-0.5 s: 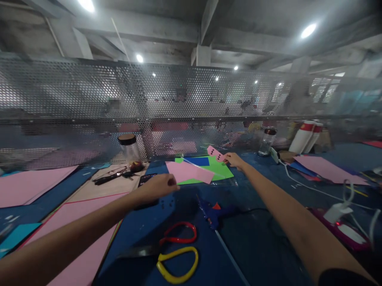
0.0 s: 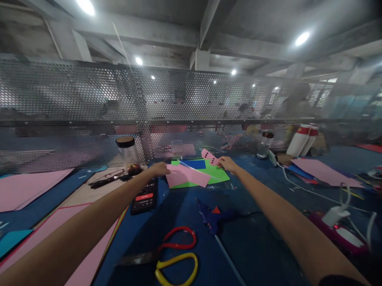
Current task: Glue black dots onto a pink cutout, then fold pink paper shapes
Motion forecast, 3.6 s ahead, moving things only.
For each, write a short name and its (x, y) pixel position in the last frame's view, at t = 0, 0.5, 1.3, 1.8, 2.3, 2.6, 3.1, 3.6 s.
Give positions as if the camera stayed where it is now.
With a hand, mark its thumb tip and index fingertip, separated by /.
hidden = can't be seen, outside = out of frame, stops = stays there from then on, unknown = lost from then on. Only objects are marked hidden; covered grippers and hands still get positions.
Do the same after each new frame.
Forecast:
pink cutout with black dots: (210, 157) (200, 157) (219, 160) (221, 162) (223, 165) stops
green paper sheet: (202, 172) (202, 172) (202, 172) (202, 172) (202, 172) (202, 172) (188, 172) (190, 171)
left hand: (173, 172)/(173, 168) (169, 170)/(168, 166) (172, 174)/(172, 170) (176, 177)/(176, 172) (162, 170)/(161, 166) (157, 169)/(156, 166) (165, 170)/(164, 166) unknown
right hand: (213, 161)/(213, 160) (205, 160)/(206, 159) (227, 161)/(228, 158) unknown

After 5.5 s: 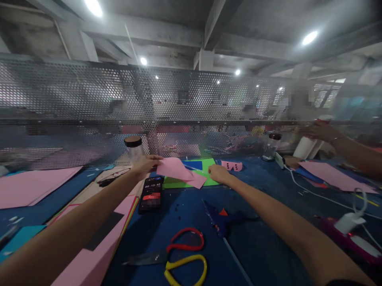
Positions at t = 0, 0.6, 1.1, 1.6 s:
pink paper triangle: (173, 168) (155, 259) (153, 263) (149, 273)
translucent glue stick: hidden (192, 168) (194, 168) (171, 173)
left hand: (164, 157)/(164, 157) (131, 241)/(139, 230) (132, 270)/(136, 255) (162, 195)/(164, 188)

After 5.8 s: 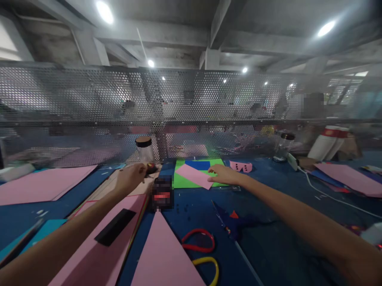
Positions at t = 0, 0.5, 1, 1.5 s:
left hand: (149, 174)/(147, 169) (178, 170)/(177, 166) unknown

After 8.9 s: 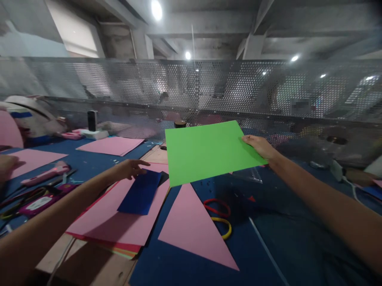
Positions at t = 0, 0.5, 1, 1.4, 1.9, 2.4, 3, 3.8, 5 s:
green paper sheet: (209, 151) (176, 196) (145, 183) (179, 180) (190, 184) (197, 185) (203, 185) (199, 232) (148, 228)
small blue paper sheet: (141, 191) hidden hidden hidden (136, 203) stops
stack of colored paper: (122, 208) (122, 208) (122, 208) (122, 208) (122, 208) (115, 209) (116, 208) hidden (130, 189)
left hand: (149, 163)/(148, 165) (130, 169)/(143, 170) (101, 199)/(109, 184) (118, 234)/(128, 200) (132, 244)/(142, 232) (126, 251)/(147, 235) (127, 253)/(149, 226) unknown
right hand: (240, 137)/(241, 141) (206, 148)/(207, 151) (204, 136)/(188, 154) (197, 160)/(197, 161) (204, 160)/(201, 161) (212, 160)/(208, 160) (219, 160)/(216, 161) (211, 184)/(216, 190) (178, 200)/(179, 202)

